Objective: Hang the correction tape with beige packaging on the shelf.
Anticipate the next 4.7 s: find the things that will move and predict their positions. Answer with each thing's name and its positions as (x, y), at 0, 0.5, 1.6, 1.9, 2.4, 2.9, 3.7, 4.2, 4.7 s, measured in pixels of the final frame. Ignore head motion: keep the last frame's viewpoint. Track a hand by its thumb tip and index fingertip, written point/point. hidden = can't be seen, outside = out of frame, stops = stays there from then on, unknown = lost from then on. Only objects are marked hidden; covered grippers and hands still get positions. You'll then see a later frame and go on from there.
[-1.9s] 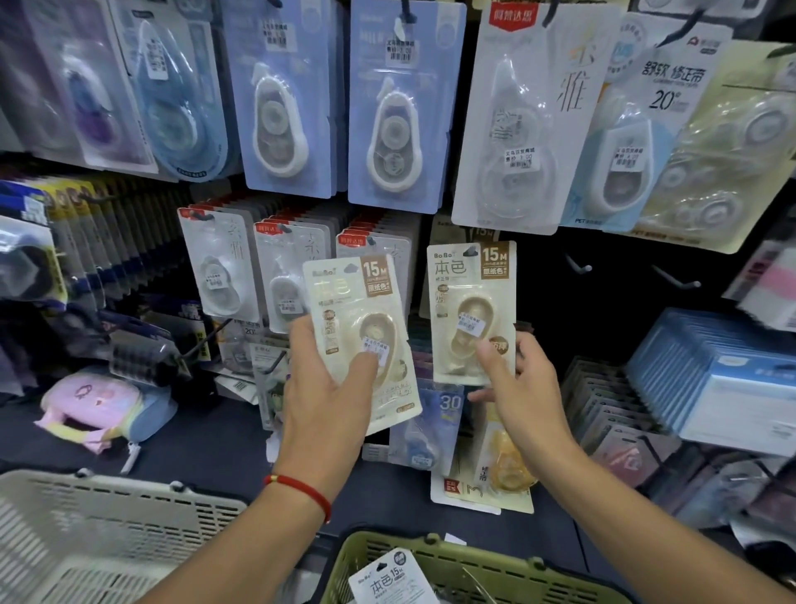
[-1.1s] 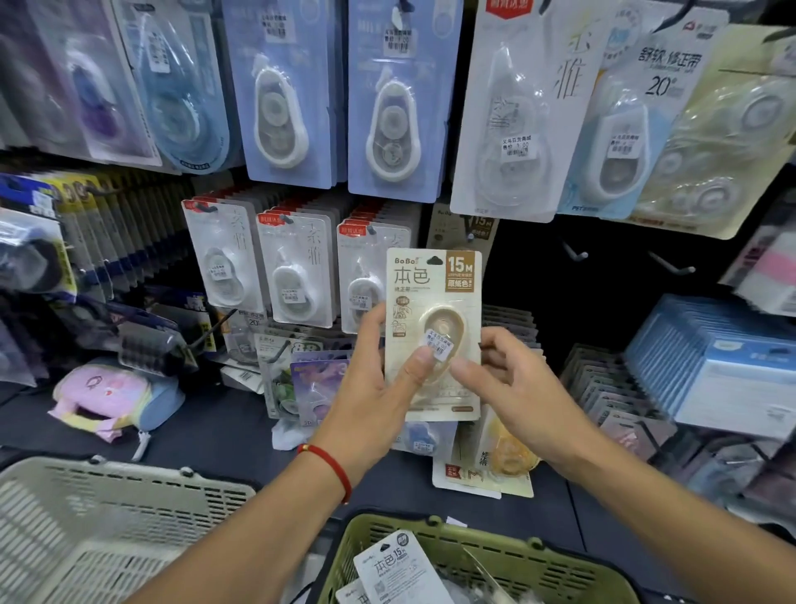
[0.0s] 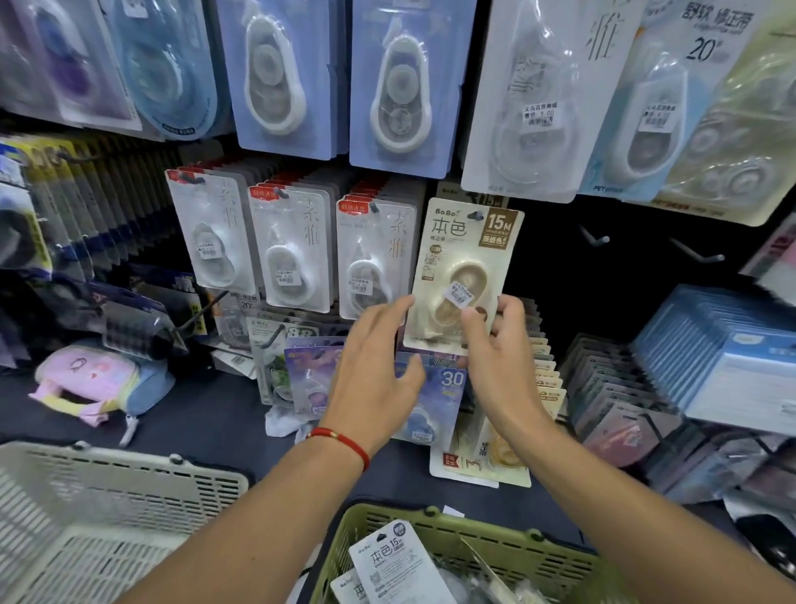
beige correction tape pack: (463, 276) (468, 253) (456, 235) (456, 235) (456, 235) (456, 235) (456, 235) hidden hidden
beige correction tape pack: hidden hidden hidden hidden hidden (544, 555) (533, 343) (482, 290) (469, 253)
beige correction tape pack: hidden hidden hidden (429, 601) outside outside (445, 361) (362, 308) (367, 303)
beige correction tape pack: hidden hidden hidden (449, 543) (440, 566) (437, 575) hidden hidden hidden
left hand: (413, 355)/(411, 293) (398, 360)/(398, 286) (388, 579)/(398, 539) (385, 603)/(380, 575) outside/(417, 576) outside/(393, 569) (465, 372)/(432, 304) (381, 319)/(332, 272) (390, 312)/(340, 270)
right hand: (467, 304)/(472, 303) (475, 276)/(489, 272) outside/(408, 583) outside/(456, 565) (485, 593)/(482, 579) (566, 587)/(556, 562) (538, 347)/(532, 337) (486, 295)/(490, 282) (472, 256)/(502, 278)

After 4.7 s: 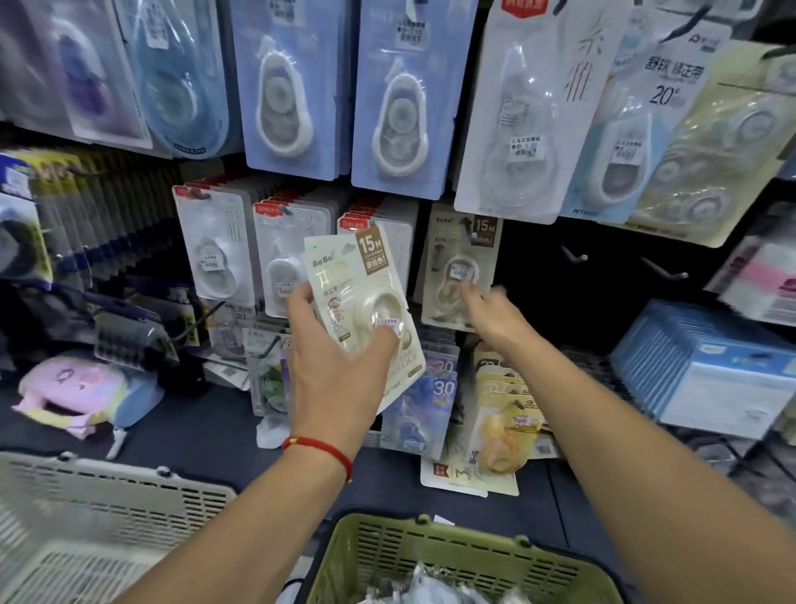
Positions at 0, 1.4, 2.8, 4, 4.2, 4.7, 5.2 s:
beige correction tape pack: (459, 268) (479, 223) hidden hidden hidden hidden hidden
beige correction tape pack: (367, 314) (465, 304) hidden hidden hidden hidden hidden
beige correction tape pack: hidden (376, 305) (457, 287) stops
left hand: (388, 323)/(343, 282) (384, 329)/(355, 273) (414, 370)/(414, 308) (362, 590)/(376, 550) outside outside/(320, 591) outside/(327, 599)
right hand: (462, 271)/(490, 292) (482, 350)/(482, 345) (491, 348)/(499, 315) outside outside outside outside/(417, 589)

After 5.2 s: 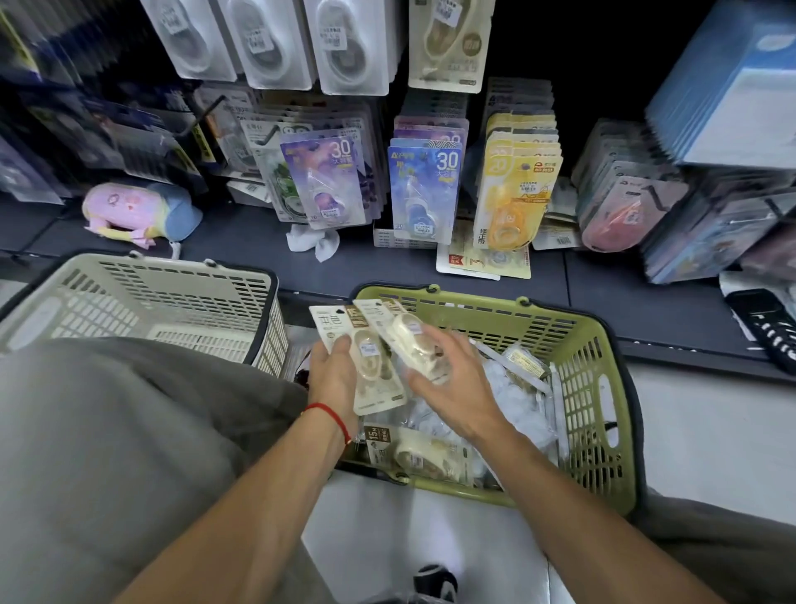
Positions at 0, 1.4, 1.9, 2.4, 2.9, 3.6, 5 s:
beige correction tape pack: (420, 456) (494, 106) outside outside outside hidden hidden
beige correction tape pack: (404, 339) (438, 111) outside outside outside (456, 16) hidden
beige correction tape pack: (361, 357) (394, 97) outside outside outside (344, 34) outside
left hand: (346, 338)/(350, 330) (441, 126)/(430, 79) (372, 18)/outside (315, 14)/outside (363, 7)/outside (357, 38)/outside (417, 73)/outside
right hand: (406, 370)/(421, 323) (510, 117)/(515, 136) (469, 3)/outside (453, 1)/outside (456, 24)/(471, 15) (463, 34)/(487, 13) (442, 13)/(461, 3)

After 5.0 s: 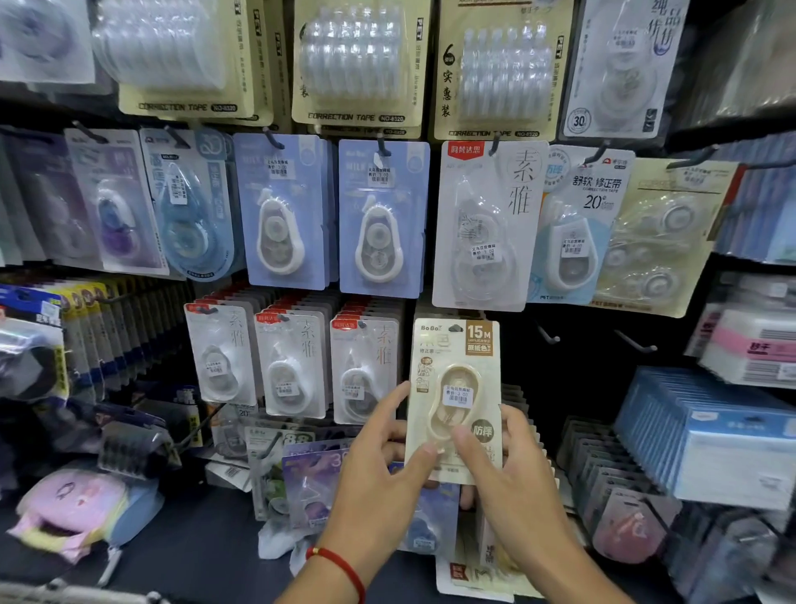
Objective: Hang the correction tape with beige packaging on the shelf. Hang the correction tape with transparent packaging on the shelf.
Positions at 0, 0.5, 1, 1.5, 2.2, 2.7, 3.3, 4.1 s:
beige correction tape pack: (455, 399) (450, 381) (433, 341) stops
left hand: (432, 443)/(411, 380) (416, 473)/(418, 397) (419, 548)/(431, 509) outside outside outside outside outside
right hand: (456, 418)/(469, 407) (448, 451)/(439, 392) (552, 562)/(525, 513) outside outside outside outside outside

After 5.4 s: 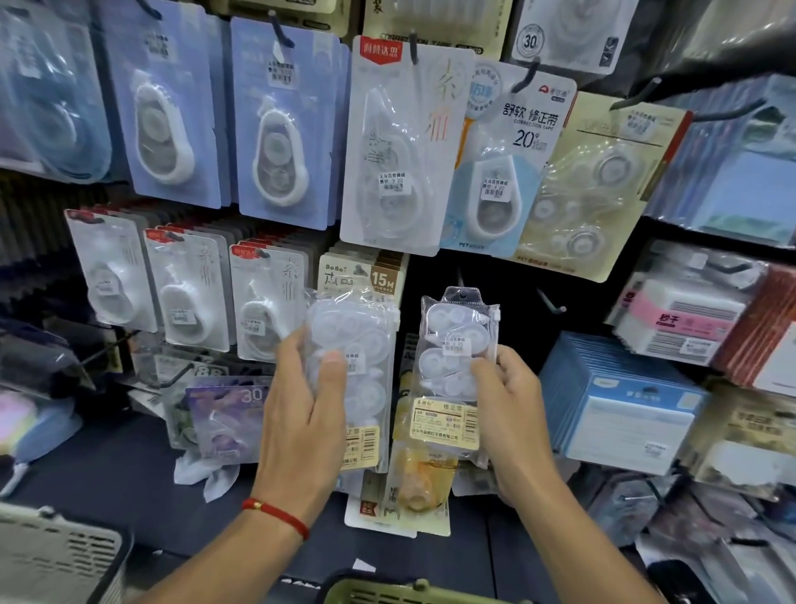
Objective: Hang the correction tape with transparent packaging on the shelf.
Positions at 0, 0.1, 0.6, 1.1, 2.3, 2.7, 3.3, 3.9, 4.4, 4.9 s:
transparent correction tape pack: (453, 370) (447, 354) (450, 301) (450, 301) hidden hidden hidden hidden hidden hidden
transparent correction tape pack: (351, 377) (351, 376) (369, 386) (414, 405) (444, 316) (427, 302) (427, 302) (427, 302) hidden hidden
transparent correction tape pack: hidden hidden hidden (350, 376) (356, 389) (365, 389) (445, 380) (452, 365) (452, 298) (448, 278)
transparent correction tape pack: hidden hidden hidden hidden hidden hidden (354, 385) (363, 377) (394, 379) (455, 371)
left hand: (333, 349)/(321, 318) (337, 349)/(326, 321) (359, 354)/(352, 331) (357, 355)/(348, 340) (341, 365)/(336, 353) (363, 363)/(338, 347) (369, 372)/(339, 348) (353, 390)/(346, 352) (378, 392)/(379, 348) (425, 427)/(416, 358)
right hand: (472, 359)/(464, 375) (468, 351)/(469, 374) (443, 356)/(435, 353) (411, 400)/(411, 382) (460, 318)/(462, 325) (429, 360)/(419, 354) (461, 377)/(457, 392) (466, 372)/(457, 367) (459, 335)/(462, 337) (474, 365)/(462, 367)

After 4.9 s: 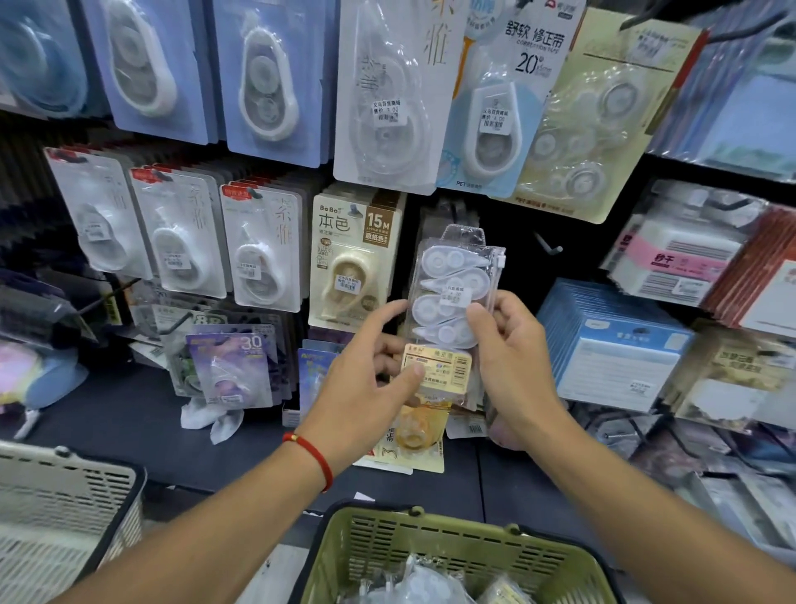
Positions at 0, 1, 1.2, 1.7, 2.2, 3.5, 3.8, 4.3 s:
transparent correction tape pack: (450, 311) (446, 305) (444, 269) (438, 260) stops
bunch of transparent correction tape packs: hidden hidden hidden hidden outside outside outside (408, 520)
transparent correction tape pack: hidden hidden hidden hidden hidden outside outside (446, 543)
left hand: (420, 364)/(412, 298) (406, 363)/(402, 306) (363, 352)/(369, 284) (365, 383)/(377, 320) outside outside outside (444, 542)/(418, 493)
right hand: (470, 304)/(457, 307) (459, 318)/(454, 315) (454, 283)/(453, 285) (478, 322)/(479, 313) outside outside outside (459, 550)/(471, 561)

